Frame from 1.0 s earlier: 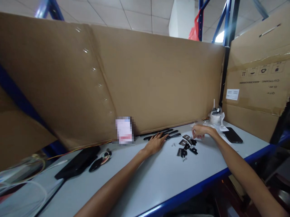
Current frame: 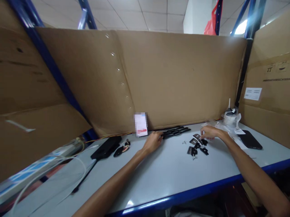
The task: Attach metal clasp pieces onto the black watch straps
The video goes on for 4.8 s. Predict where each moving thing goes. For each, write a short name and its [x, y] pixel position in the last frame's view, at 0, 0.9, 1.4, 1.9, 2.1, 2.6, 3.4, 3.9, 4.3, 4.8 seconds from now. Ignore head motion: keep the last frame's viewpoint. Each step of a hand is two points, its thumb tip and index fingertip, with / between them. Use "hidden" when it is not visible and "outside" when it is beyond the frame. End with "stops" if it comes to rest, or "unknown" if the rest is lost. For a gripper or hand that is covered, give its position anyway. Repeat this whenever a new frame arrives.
black watch strap: [176, 133] [177, 133] [178, 133] [178, 133] [178, 132] [178, 133] [175, 140] [169, 145] [171, 144] [171, 138]
left hand: [162, 136]/[165, 134] [166, 139]/[168, 135] [173, 135]/[175, 129] [173, 134]/[174, 128] [172, 133]/[173, 128] [172, 134]/[173, 127] [172, 141]/[171, 145] [169, 144]/[164, 145] [167, 145]/[166, 147] [172, 136]/[171, 143]
right hand: [202, 139]/[203, 138] [203, 137]/[202, 138] [205, 137]/[203, 138] [206, 137]/[203, 138] [206, 137]/[203, 138] [206, 137]/[204, 138] [204, 133]/[204, 134] [204, 134]/[203, 135] [200, 133]/[202, 132] [194, 138]/[198, 136]

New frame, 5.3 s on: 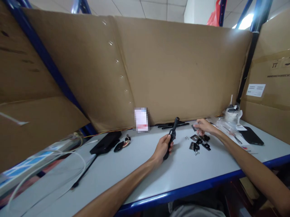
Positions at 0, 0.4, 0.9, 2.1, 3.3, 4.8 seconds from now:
silver metal clasp plate: [194, 127] [183, 134] [181, 136] [177, 136] stops
left hand: [174, 133]/[174, 138] [173, 133]/[175, 140] [173, 133]/[176, 141] [176, 133]/[176, 142] [180, 139]/[177, 144] [180, 139]/[177, 145]
right hand: [193, 126]/[195, 127] [182, 133]/[188, 133] [180, 135]/[185, 134] [178, 136]/[182, 139] [176, 140]/[181, 143] [177, 138]/[180, 143]

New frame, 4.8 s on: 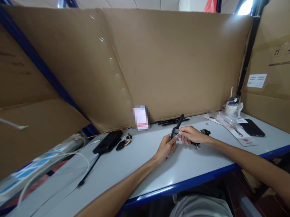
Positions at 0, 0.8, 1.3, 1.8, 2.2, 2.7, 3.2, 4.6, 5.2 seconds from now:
black clasp piece: hidden [197, 134] [197, 134] [197, 134] [197, 134] [197, 134] [196, 134] [181, 134] [180, 136]
right hand: [177, 134]/[181, 138] [196, 114]/[197, 120] [209, 124]/[206, 123] [196, 125]/[195, 125] [192, 128]/[190, 128] [197, 124]/[194, 125] [203, 136]/[199, 133] [182, 132]/[181, 131] [180, 132]/[180, 131]

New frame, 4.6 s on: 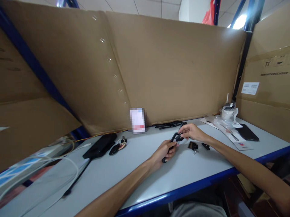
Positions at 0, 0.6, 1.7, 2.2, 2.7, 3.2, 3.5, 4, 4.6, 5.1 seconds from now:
small silver screw: hidden hidden hidden [190, 132] [189, 132] [190, 133] [187, 127] [177, 134] [176, 136] [176, 137]
left hand: [178, 143]/[177, 146] [180, 140]/[177, 146] [180, 139]/[176, 144] [178, 138]/[174, 143] [179, 138]/[174, 144] [180, 139]/[175, 144] [178, 139]/[174, 144] [178, 139]/[175, 144] [178, 139]/[176, 144] [177, 136]/[175, 144]
right hand: [180, 136]/[179, 134] [178, 136]/[178, 135] [178, 136]/[181, 140] [187, 123]/[188, 128] [189, 132]/[189, 131] [190, 133]/[190, 134] [187, 127]/[187, 129] [177, 134]/[177, 136] stops

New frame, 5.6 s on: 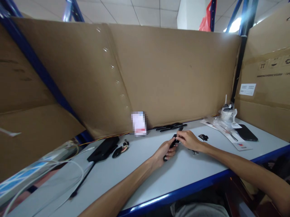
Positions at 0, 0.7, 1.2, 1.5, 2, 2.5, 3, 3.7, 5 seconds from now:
left hand: [177, 135]/[176, 146] [179, 142]/[177, 147] [177, 142]/[176, 146] [177, 143]/[176, 146] [178, 146]/[177, 149] stops

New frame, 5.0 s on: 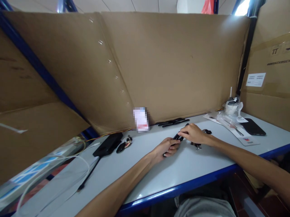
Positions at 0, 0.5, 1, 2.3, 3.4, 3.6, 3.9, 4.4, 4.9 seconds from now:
black watch strap: [177, 138] [177, 139] [177, 139] [178, 136] [177, 132] [176, 133] [177, 135] [178, 136] [179, 137]
black clasp piece: [180, 138] [179, 140] [178, 140] [180, 134] [178, 132] [177, 133] [179, 134] [180, 136] [181, 137]
small silver screw: [180, 138] [180, 140] hidden [180, 134] [178, 132] [178, 134] [180, 135] [181, 136] [182, 137]
left hand: [181, 142]/[174, 145] [181, 145]/[172, 146] [180, 145]/[172, 145] [178, 135]/[178, 142] [178, 133]/[175, 143] [179, 134]/[176, 145] [181, 136]/[176, 145] [182, 137]/[177, 147] [183, 138]/[177, 147]
right hand: [179, 134]/[184, 139] [179, 134]/[184, 139] [178, 136]/[184, 141] [178, 128]/[181, 133] [178, 131]/[176, 129] [179, 132]/[180, 134] [183, 127]/[180, 130] [188, 133]/[176, 138] [184, 134]/[180, 137]

